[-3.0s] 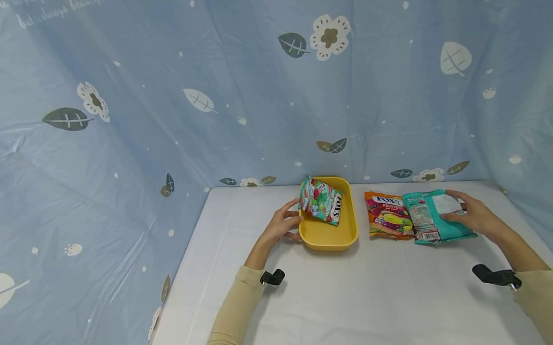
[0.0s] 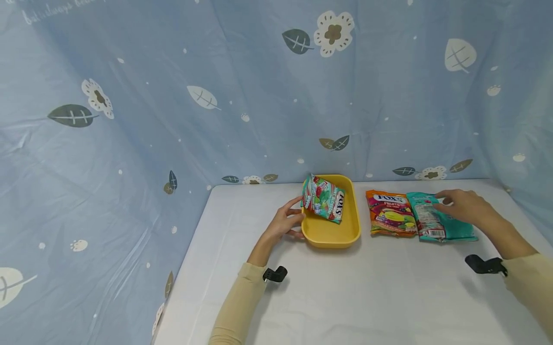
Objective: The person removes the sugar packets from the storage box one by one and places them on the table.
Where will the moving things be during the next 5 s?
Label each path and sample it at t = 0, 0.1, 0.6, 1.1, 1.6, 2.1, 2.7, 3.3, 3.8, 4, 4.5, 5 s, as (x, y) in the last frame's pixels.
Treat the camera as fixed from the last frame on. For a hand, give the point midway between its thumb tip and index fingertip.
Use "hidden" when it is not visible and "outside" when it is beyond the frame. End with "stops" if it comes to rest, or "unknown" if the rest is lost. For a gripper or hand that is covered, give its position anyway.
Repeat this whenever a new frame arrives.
right hand: (439, 204) (436, 203) (422, 197) (401, 193) (384, 191) (369, 188) (353, 186) (339, 184) (332, 184) (329, 184) (325, 186) (322, 189)

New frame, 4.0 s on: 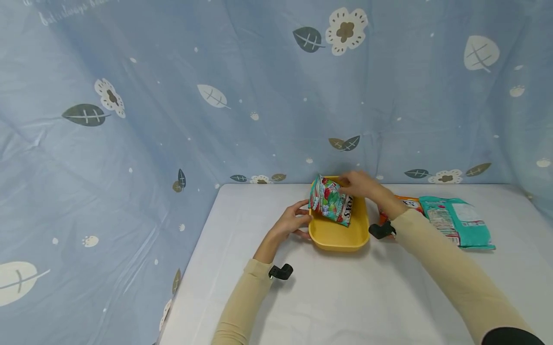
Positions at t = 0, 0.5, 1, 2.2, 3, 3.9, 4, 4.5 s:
right hand: (338, 186) (334, 187) (330, 190) (334, 199) (330, 198) (330, 183) stops

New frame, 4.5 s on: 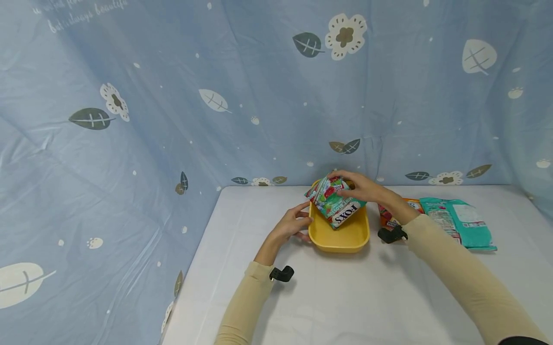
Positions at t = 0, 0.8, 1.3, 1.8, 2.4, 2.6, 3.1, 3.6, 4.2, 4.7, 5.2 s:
teal Fox's candy packet with fruit print: (335, 200) (343, 195) (347, 198) (346, 202) (350, 197) (351, 196) (357, 195) (362, 198) (372, 196) (381, 198) (393, 205)
right hand: (332, 186) (342, 186) (345, 192) (344, 195) (348, 192) (350, 191) (358, 189) (365, 190) (379, 187) (391, 189) (405, 196)

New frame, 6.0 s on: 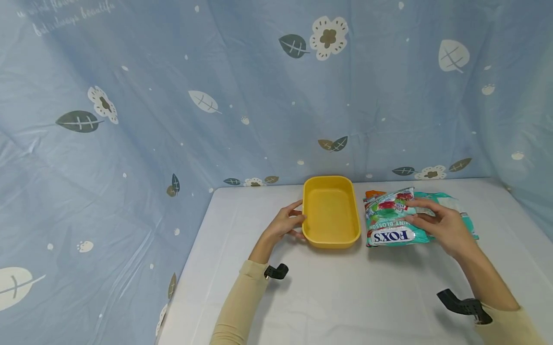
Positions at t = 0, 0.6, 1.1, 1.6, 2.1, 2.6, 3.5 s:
teal Fox's candy packet with fruit print: (394, 218) (396, 241) (398, 248) (399, 255) (400, 261) stops
right hand: (409, 212) (411, 234) (416, 242) (417, 250) (418, 255) stops

